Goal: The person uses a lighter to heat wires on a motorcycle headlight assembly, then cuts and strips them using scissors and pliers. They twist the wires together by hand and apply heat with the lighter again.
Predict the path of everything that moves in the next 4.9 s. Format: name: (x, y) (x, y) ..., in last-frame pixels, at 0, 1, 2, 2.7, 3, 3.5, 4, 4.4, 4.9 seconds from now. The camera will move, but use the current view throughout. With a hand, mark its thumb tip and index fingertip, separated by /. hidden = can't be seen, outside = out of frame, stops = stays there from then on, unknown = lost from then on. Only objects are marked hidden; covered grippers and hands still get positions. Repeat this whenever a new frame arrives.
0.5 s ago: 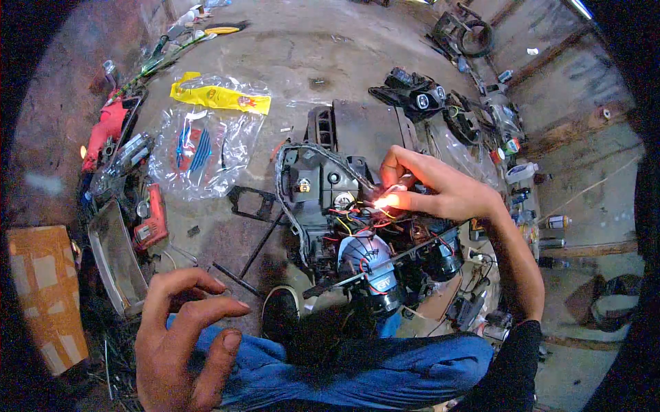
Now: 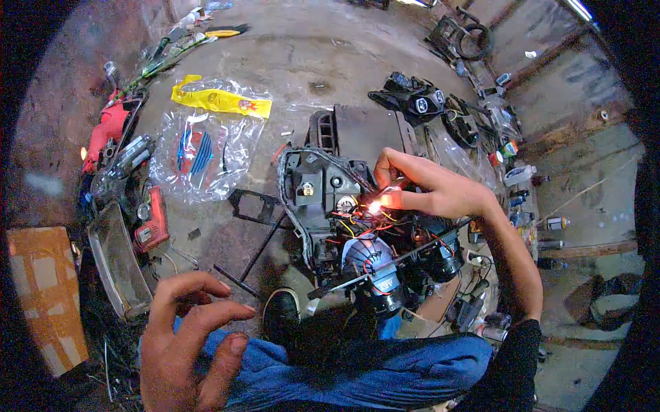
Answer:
small lighter with green tip: (391, 193) (420, 169) (400, 193) (394, 190) (426, 161) (482, 338) (380, 365) (386, 362) hidden
left hand: (242, 348)/(238, 317) (239, 342)/(236, 313) (251, 346)/(247, 316) (251, 342)/(249, 315) (256, 337)/(256, 309) (343, 226)/(350, 200) (362, 221)/(373, 209) (395, 207)/(409, 166) (316, 207)/(325, 192)
right hand: (381, 204)/(386, 187) (417, 186)/(409, 168) (395, 210)/(401, 188) (387, 206)/(390, 181) (438, 176)/(428, 154) (476, 322)/(468, 326) (381, 361)/(381, 363) (381, 365)/(387, 360) (417, 357)/(419, 354)

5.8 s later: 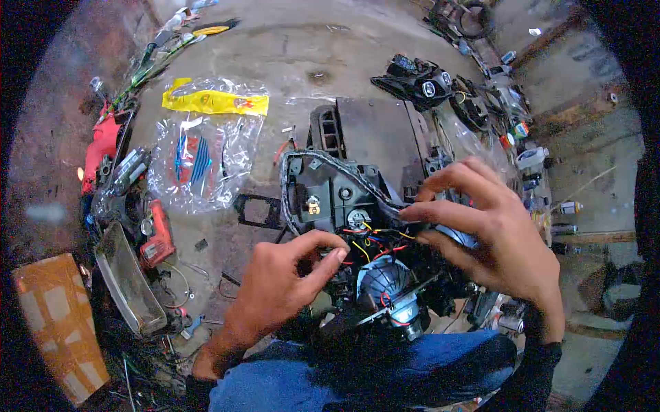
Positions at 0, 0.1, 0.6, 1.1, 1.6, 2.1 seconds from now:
left hand: (341, 256)/(337, 244) (345, 254)/(339, 244) (359, 253)/(356, 246) (363, 253)/(360, 246) (370, 254)/(364, 247) (372, 255)/(370, 243)
right hand: (430, 240)/(415, 216) (415, 234)/(399, 210) (385, 242)/(376, 223) (387, 251)/(381, 237) (387, 252)/(378, 233) (391, 254)/(376, 234)

